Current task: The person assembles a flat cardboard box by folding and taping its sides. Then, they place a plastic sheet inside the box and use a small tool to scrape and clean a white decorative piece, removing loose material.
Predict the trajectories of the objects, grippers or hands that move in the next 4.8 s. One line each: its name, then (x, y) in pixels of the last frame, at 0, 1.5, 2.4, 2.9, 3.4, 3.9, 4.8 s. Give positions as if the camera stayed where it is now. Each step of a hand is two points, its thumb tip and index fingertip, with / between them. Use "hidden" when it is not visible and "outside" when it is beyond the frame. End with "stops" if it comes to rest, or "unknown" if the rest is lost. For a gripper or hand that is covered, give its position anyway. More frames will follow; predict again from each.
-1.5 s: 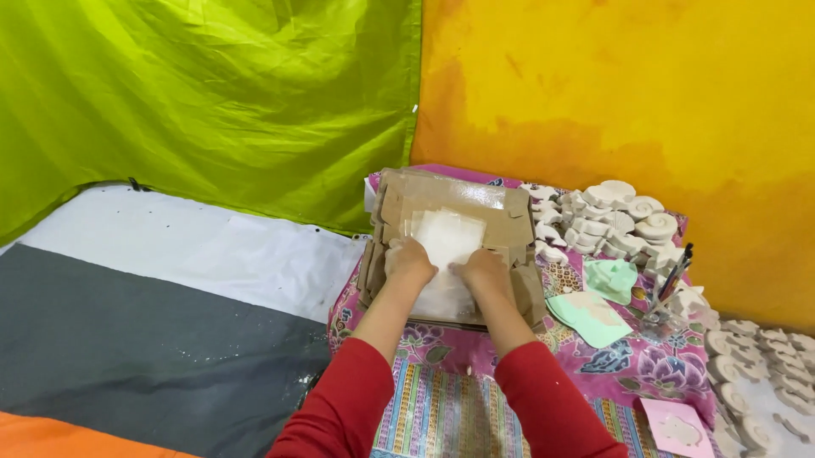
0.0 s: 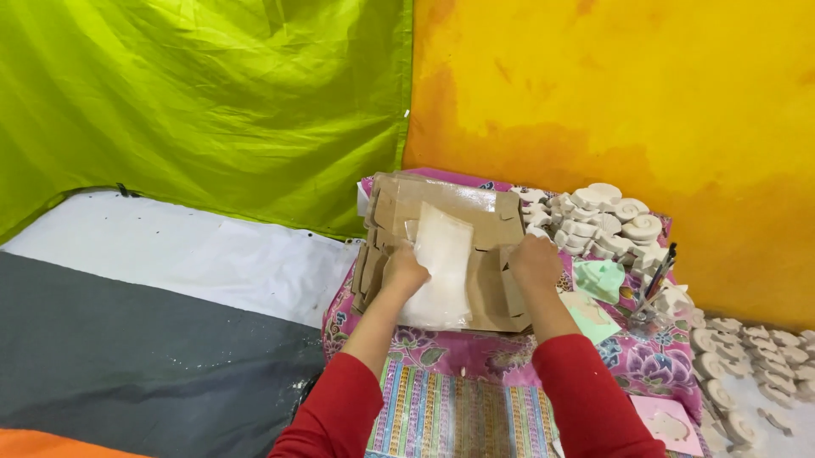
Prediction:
brown cardboard box: (456, 252) (701, 164) (491, 438) (468, 443) (463, 444) (468, 451) outside
left hand: (422, 281)/(412, 254) (426, 274)/(401, 255) (418, 413)/(425, 363) (403, 327)/(407, 335) (407, 300)/(415, 313) (411, 359)/(391, 358) (402, 421)/(400, 400)
right hand: (521, 251)/(528, 252) outside outside outside outside (577, 457)/(586, 449) (505, 420)/(491, 408)

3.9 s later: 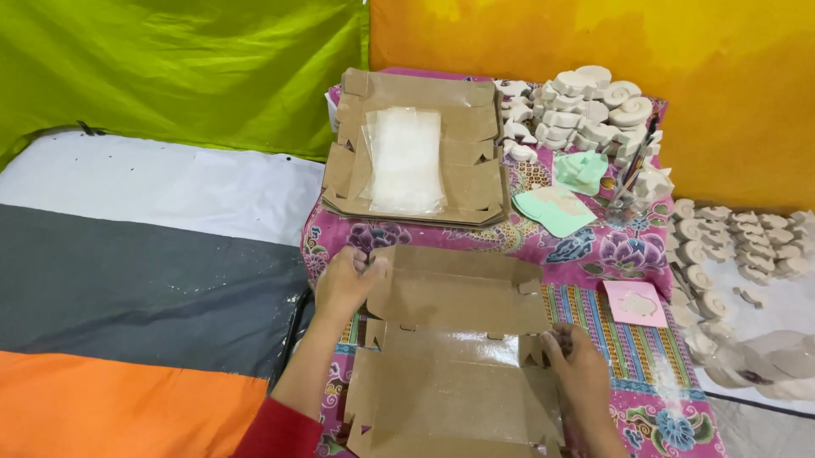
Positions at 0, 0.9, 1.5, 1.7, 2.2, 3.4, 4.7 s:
brown cardboard box: (452, 343) (445, 354) (440, 353) (452, 326) (475, 309) (456, 319) (461, 314)
left hand: (381, 262)/(364, 264) (376, 317)/(376, 300) (339, 338)/(366, 329) (359, 401)/(375, 365) (399, 337)/(381, 323) (397, 382)/(345, 346) (555, 359)/(551, 366)
right hand: (543, 336)/(553, 330) (470, 308)/(456, 298) (393, 291)/(402, 297) (450, 241)/(446, 249) (496, 228)/(490, 240) (346, 300)/(343, 304) (542, 417)/(543, 413)

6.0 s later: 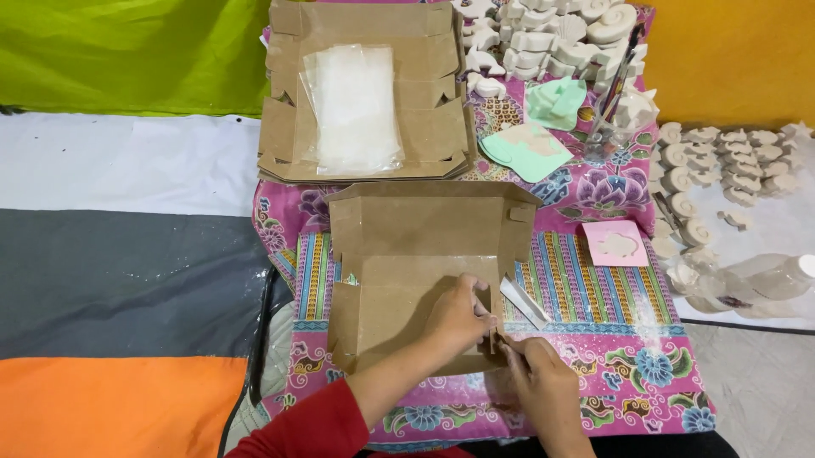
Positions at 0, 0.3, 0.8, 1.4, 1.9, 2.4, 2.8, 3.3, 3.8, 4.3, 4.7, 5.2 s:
left hand: (493, 322)/(486, 289) (492, 325)/(484, 295) (492, 325)/(485, 296) (468, 318)/(453, 300) (343, 360)/(327, 361) (337, 376)/(336, 377) (339, 362)/(339, 345) (331, 362)/(334, 346) (336, 348)/(339, 331) (339, 336)/(341, 320) (345, 329)/(345, 320) (449, 344)/(436, 322)
right hand: (507, 353)/(517, 360) (509, 356)/(514, 360) (507, 344)/(512, 350) (512, 339)/(516, 335) (300, 317)/(292, 307) (347, 311)/(338, 313) (363, 329)/(366, 299) (347, 327)/(358, 288) (353, 324)/(361, 295) (354, 321)/(350, 305) (356, 322)/(356, 311) (527, 262)/(528, 255)

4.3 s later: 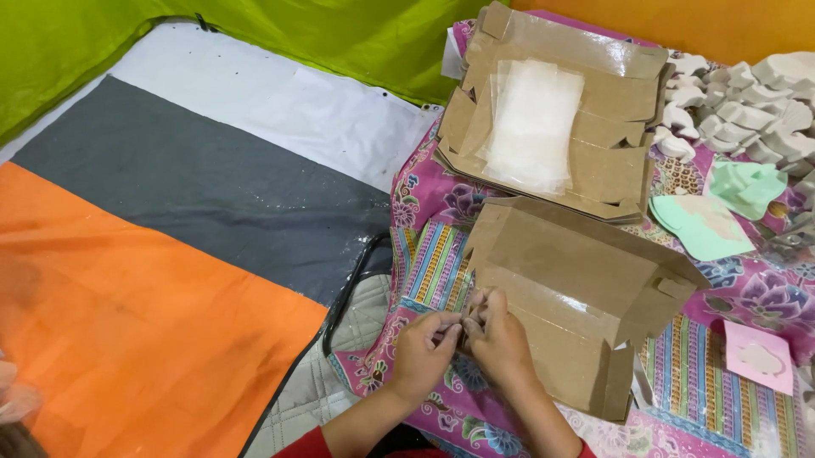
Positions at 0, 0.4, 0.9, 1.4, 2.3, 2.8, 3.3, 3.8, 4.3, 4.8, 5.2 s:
brown cardboard box: (564, 305) (564, 306) (555, 306) (553, 304) (553, 312) (550, 320) (544, 345) (552, 356) (561, 323) (577, 313) (577, 313)
left hand: (459, 329)/(464, 316) (464, 326)/(464, 316) (593, 386)/(572, 357) (637, 408)/(630, 379) (623, 408)/(618, 379) (623, 413)/(619, 388) (623, 405)/(617, 371) (565, 429)/(557, 423) (484, 279)/(468, 270) (499, 319)/(489, 303) (506, 339)/(479, 328)
right hand: (471, 321)/(474, 305) (473, 323)/(478, 313) (672, 335)/(671, 329) (640, 347)/(637, 324) (628, 367)/(625, 369) (631, 377)/(628, 365) (630, 390)/(633, 376) (647, 396)/(668, 379) (638, 368)/(634, 356) (496, 308)/(489, 292) (497, 301)/(489, 292)

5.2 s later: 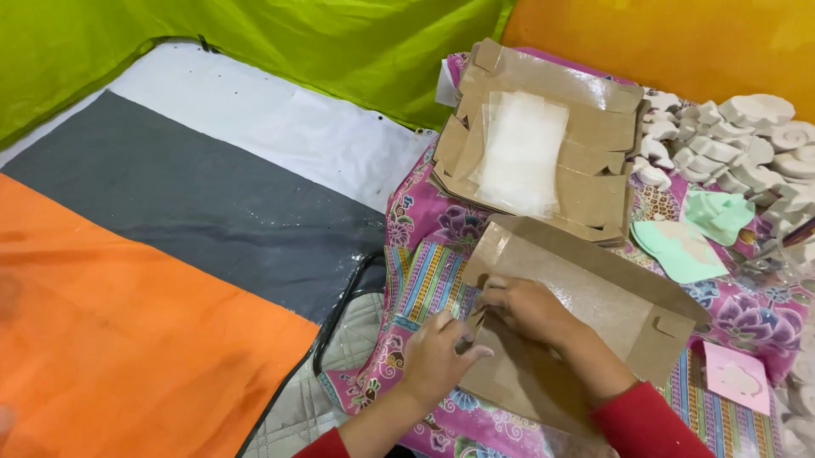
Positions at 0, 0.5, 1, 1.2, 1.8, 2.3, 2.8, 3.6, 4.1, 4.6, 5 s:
brown cardboard box: (560, 331) (559, 330) (557, 330) (554, 333) (555, 334) (549, 341) (555, 332) (556, 344) (544, 348) (553, 343) (555, 332)
left hand: (492, 356)/(466, 345) (493, 356)/(466, 348) (482, 351)/(461, 348) (478, 356)/(466, 361) (463, 362)/(456, 362) (473, 363)/(460, 364) (451, 283)/(433, 267) (552, 325)/(536, 303) (707, 392)/(621, 340) (674, 350)/(660, 344) (621, 340)/(616, 330)
right hand: (483, 319)/(476, 309) (482, 327)/(474, 319) (483, 329)/(476, 341) (488, 331)/(481, 322) (485, 329)/(487, 320) (483, 341)/(484, 330) (712, 352)/(724, 348) (671, 383)/(681, 359) (664, 389)/(639, 377) (664, 372)/(672, 362) (665, 368)/(657, 355)

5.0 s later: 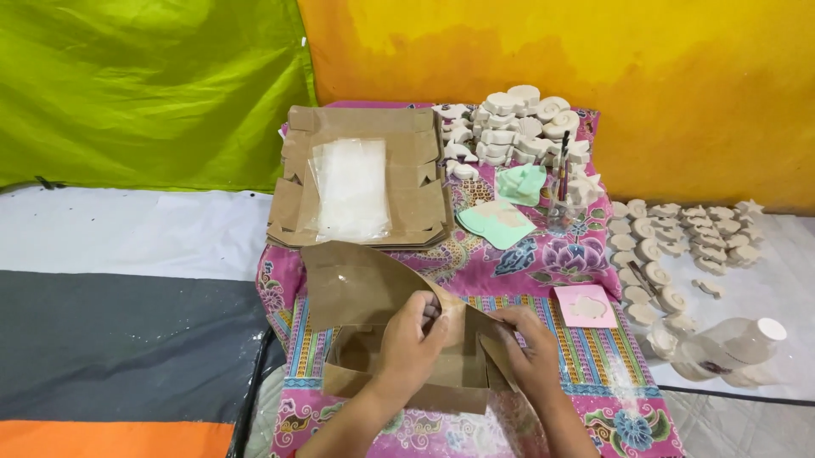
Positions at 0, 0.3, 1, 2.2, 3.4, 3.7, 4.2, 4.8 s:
brown cardboard box: (405, 333) (404, 333) (393, 352) (398, 346) (412, 330) (406, 335) stops
left hand: (444, 318)/(442, 312) (448, 322)/(448, 323) (454, 329)/(458, 333) (477, 301)/(479, 302) (314, 303)/(316, 292) (310, 293)/(315, 274) (343, 291)/(345, 276) (327, 302)/(322, 290)
right hand: (498, 326)/(490, 318) (477, 339)/(478, 334) (487, 333)/(487, 296) (489, 309)/(485, 301) (362, 251)/(336, 262) (361, 278)/(352, 293) (349, 282)/(343, 274) (346, 281)/(339, 263)

